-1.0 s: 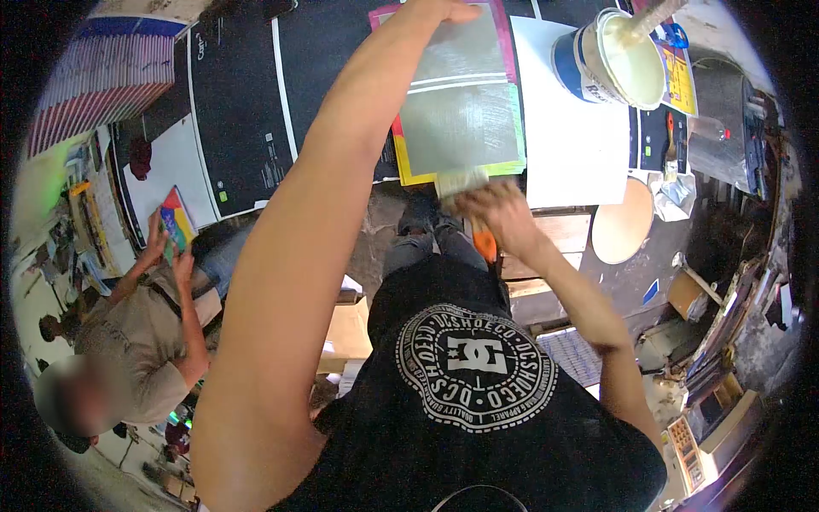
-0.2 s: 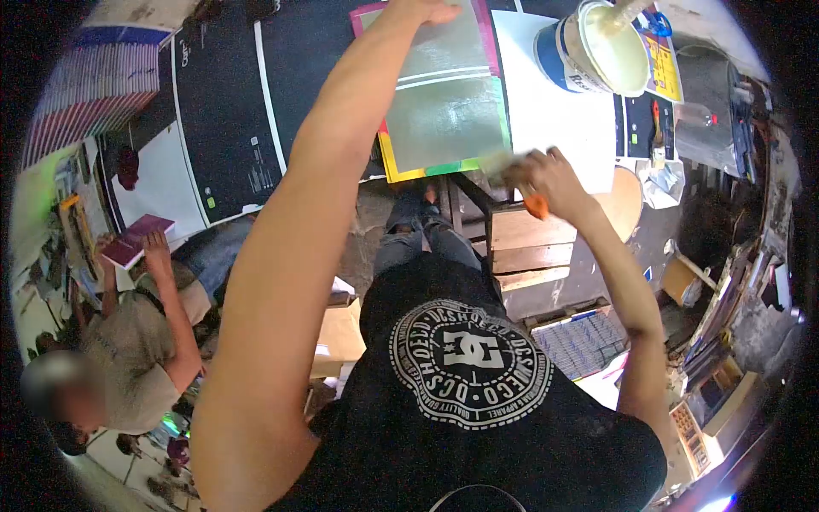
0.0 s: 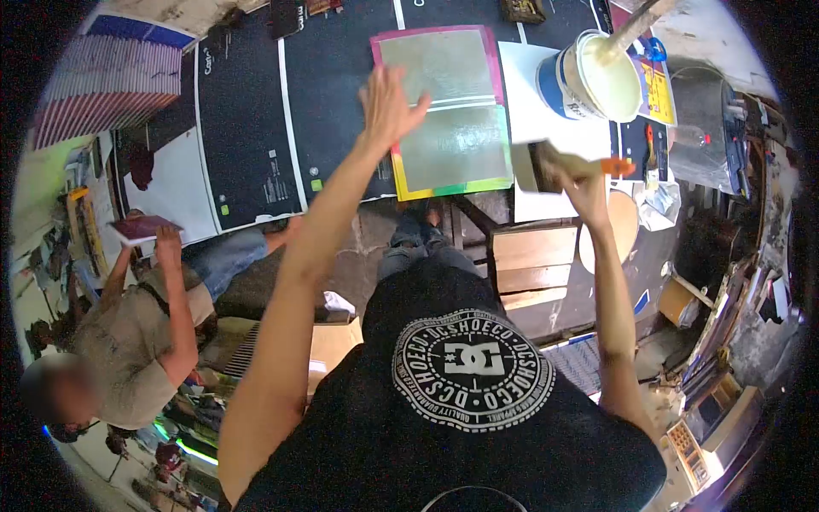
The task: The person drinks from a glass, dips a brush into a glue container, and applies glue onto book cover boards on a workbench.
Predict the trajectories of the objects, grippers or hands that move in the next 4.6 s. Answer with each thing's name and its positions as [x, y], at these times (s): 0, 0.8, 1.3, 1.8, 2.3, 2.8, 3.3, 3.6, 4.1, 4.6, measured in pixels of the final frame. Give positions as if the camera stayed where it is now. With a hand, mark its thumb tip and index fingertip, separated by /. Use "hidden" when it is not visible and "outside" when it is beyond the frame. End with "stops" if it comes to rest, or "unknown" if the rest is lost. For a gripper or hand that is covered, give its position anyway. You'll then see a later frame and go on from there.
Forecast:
wide brush with orange-tipped handle: [569, 168] [484, 59] [429, 43] outside outside [520, 2] [544, 142] [551, 196] [553, 107] [533, 92]
left hand: [428, 96]/[402, 70] [428, 180]/[404, 144] [428, 177]/[403, 138] [425, 173]/[405, 135] [428, 176]/[406, 137] [429, 176]/[407, 134] [431, 181]/[408, 139] [430, 176]/[410, 138] [387, 105]/[352, 85] [425, 178]/[400, 145]
right hand: [548, 169]/[550, 168] [464, 77]/[464, 64] [435, 49]/[425, 40] [394, 7]/[388, 1] [422, 11]/[421, 3] [503, 22]/[510, 22] [533, 135]/[536, 135] [543, 188]/[550, 190] [536, 99]/[542, 101] [515, 89]/[523, 90]

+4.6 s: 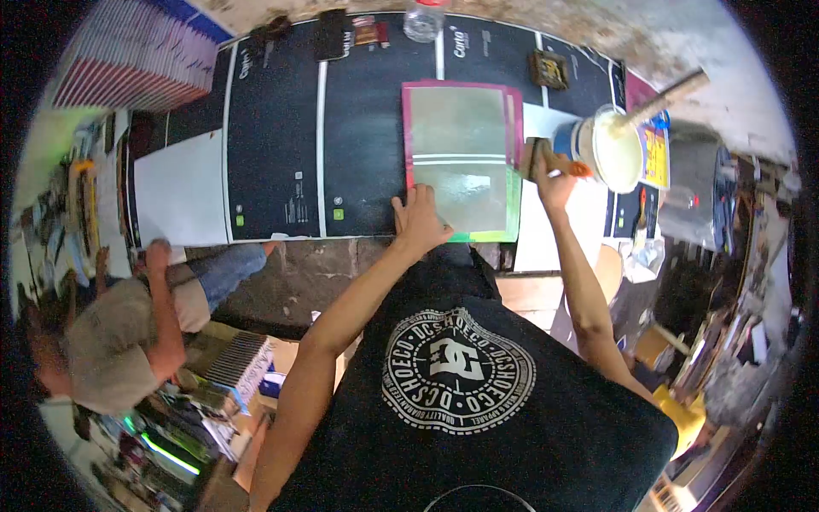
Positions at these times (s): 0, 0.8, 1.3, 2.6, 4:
wide brush with orange-tipped handle: [552, 161] [464, 143] [514, 161] [577, 205] [583, 209]
grey book cover board with colorful edges: [459, 160] [459, 160] [459, 160] [326, 170] [185, 287]
left hand: [447, 226]/[429, 193] [448, 227]/[429, 193] [449, 228]/[431, 193] [288, 139]/[257, 133] [429, 242]/[419, 233]
right hand: [536, 156]/[542, 157] [477, 154]/[470, 147] [504, 158]/[512, 162] [568, 203]/[575, 204] [519, 244]/[523, 238]

